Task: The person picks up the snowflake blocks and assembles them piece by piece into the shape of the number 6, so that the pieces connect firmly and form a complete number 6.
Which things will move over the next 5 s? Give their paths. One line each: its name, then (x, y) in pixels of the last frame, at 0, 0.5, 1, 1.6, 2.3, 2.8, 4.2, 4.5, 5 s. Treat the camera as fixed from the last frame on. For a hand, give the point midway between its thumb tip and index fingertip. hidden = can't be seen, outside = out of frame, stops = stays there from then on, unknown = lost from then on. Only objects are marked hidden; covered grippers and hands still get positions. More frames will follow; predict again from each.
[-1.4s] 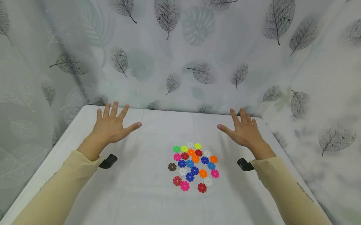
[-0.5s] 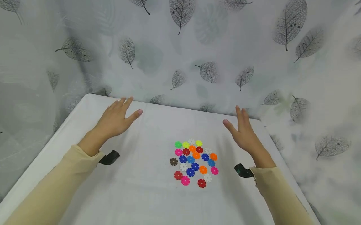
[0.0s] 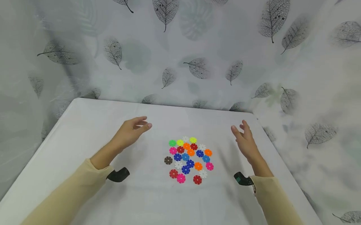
red snowflake block: (174, 174) (174, 174) (174, 174) (173, 174) (174, 168) (177, 161) (176, 152) stops
pink snowflake block: (210, 166) (210, 166) (210, 166) (209, 166) (201, 162) (190, 153) (181, 149) stops
left hand: (150, 122) (173, 153) (177, 172) (175, 174) (175, 167) (179, 157) (178, 149) stops
right hand: (240, 123) (223, 150) (214, 163) (211, 167) (204, 162) (192, 153) (185, 147) (184, 148) (184, 150)

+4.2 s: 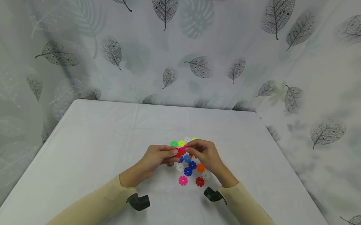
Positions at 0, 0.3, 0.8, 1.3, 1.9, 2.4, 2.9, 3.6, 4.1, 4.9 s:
red snowflake block: (178, 153) (179, 154) (179, 155) (176, 162) (171, 159) (169, 155) (170, 152) (171, 156) (173, 158) (175, 160)
pink snowflake block: (183, 151) (183, 151) (183, 151) (180, 156) (175, 153) (173, 148) (172, 148) (174, 149) (176, 151) (178, 151)
orange snowflake block: (211, 153) (211, 153) (211, 153) (211, 153) (211, 153) (211, 153) (211, 153) (209, 155) (195, 151) (183, 145)
left hand: (179, 151) (179, 151) (180, 153) (182, 159) (178, 152) (176, 148) (175, 148) (177, 149) (178, 152) (179, 153)
right hand: (187, 149) (186, 150) (186, 152) (185, 157) (212, 129) (220, 136) (213, 153) (212, 154) (199, 150) (186, 144)

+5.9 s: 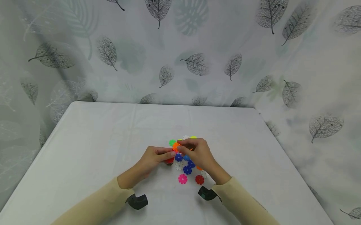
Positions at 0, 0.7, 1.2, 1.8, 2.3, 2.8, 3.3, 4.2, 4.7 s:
orange snowflake block: (177, 148) (175, 149) (173, 147) (170, 142) (171, 142) (172, 143) (173, 144) stops
white snowflake block: (203, 146) (203, 146) (203, 146) (203, 146) (203, 146) (203, 148) (195, 145) (182, 142) (179, 143)
left hand: (177, 152) (177, 150) (175, 147) (171, 143) (171, 143) (172, 144) (173, 145) stops
right hand: (178, 146) (179, 146) (194, 130) (217, 126) (209, 142) (206, 147) (197, 144) (184, 142) (182, 143)

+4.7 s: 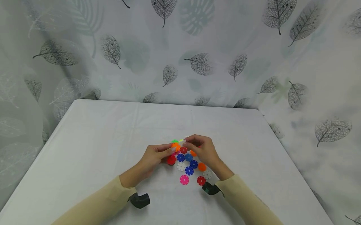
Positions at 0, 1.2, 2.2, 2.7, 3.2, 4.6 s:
red snowflake block: (171, 161) (170, 169) (176, 166) (176, 165) (175, 165) (179, 169)
pink snowflake block: (173, 154) (171, 163) (173, 160) (173, 159) (173, 159) (176, 164)
orange snowflake block: (176, 148) (174, 156) (171, 154) (171, 153) (170, 154) (172, 158)
white snowflake block: (182, 143) (178, 150) (174, 148) (173, 147) (172, 148) (174, 151)
orange snowflake block: (193, 153) (193, 153) (193, 153) (193, 153) (194, 152) (185, 148)
right hand: (185, 143) (182, 149) (203, 133) (198, 149) (197, 153) (187, 147)

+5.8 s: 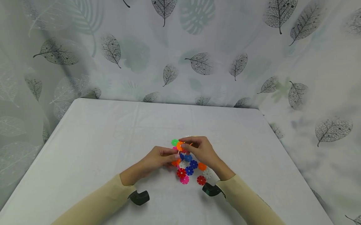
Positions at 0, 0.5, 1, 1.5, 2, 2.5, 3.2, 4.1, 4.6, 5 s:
red snowflake block: (181, 173) (181, 171) (179, 172) (180, 174) (179, 171) (179, 166) (181, 165) (183, 165) (184, 168) (185, 169)
pink snowflake block: (178, 167) (178, 166) (176, 166) (177, 168) (175, 165) (174, 162) (175, 161) (178, 161) (180, 163) (181, 164)
orange snowflake block: (176, 162) (176, 160) (174, 161) (173, 162) (171, 160) (170, 157) (171, 156) (173, 156) (175, 157) (176, 159)
white snowflake block: (178, 154) (178, 154) (176, 155) (176, 155) (173, 153) (170, 151) (171, 150) (173, 149) (176, 150) (177, 152)
orange snowflake block: (180, 146) (179, 147) (178, 148) (178, 149) (174, 146) (170, 144) (171, 143) (173, 142) (176, 143) (177, 145)
light blue snowflake block: (211, 161) (211, 161) (211, 161) (211, 161) (211, 161) (211, 161) (211, 161) (203, 148) (190, 141) (187, 140)
left hand: (180, 155) (181, 154) (179, 154) (178, 151) (174, 148) (171, 145) (171, 144) (174, 143) (176, 144) (178, 145)
right hand: (183, 143) (180, 144) (181, 145) (184, 142) (204, 128) (219, 128) (215, 158) (205, 148) (193, 142) (191, 140)

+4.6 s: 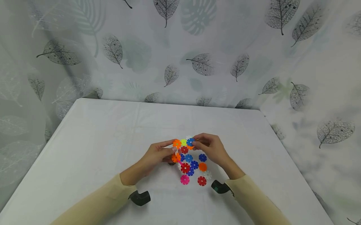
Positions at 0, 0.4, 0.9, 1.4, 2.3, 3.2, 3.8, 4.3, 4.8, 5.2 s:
red snowflake block: (185, 168) (186, 169) (186, 170) (187, 172) (182, 178) (182, 184) (182, 171) stops
pink snowflake block: (180, 164) (182, 164) (182, 165) (182, 168) (179, 173) (178, 178) (176, 167) stops
orange snowflake block: (176, 157) (177, 159) (177, 160) (177, 162) (176, 166) (173, 172) (171, 163) stops
white snowflake block: (177, 151) (178, 153) (178, 153) (179, 155) (177, 160) (173, 165) (169, 157) stops
orange snowflake block: (177, 144) (178, 145) (179, 146) (180, 148) (179, 153) (176, 160) (171, 151) stops
light blue snowflake block: (191, 142) (188, 141) (186, 141) (185, 143) (184, 148) (182, 152) (173, 145) stops
left hand: (177, 145) (179, 146) (179, 148) (180, 151) (179, 155) (181, 156) (175, 147) stops
right hand: (194, 142) (192, 141) (190, 141) (189, 143) (186, 149) (185, 146) (210, 126) (216, 136) (206, 162) (206, 165)

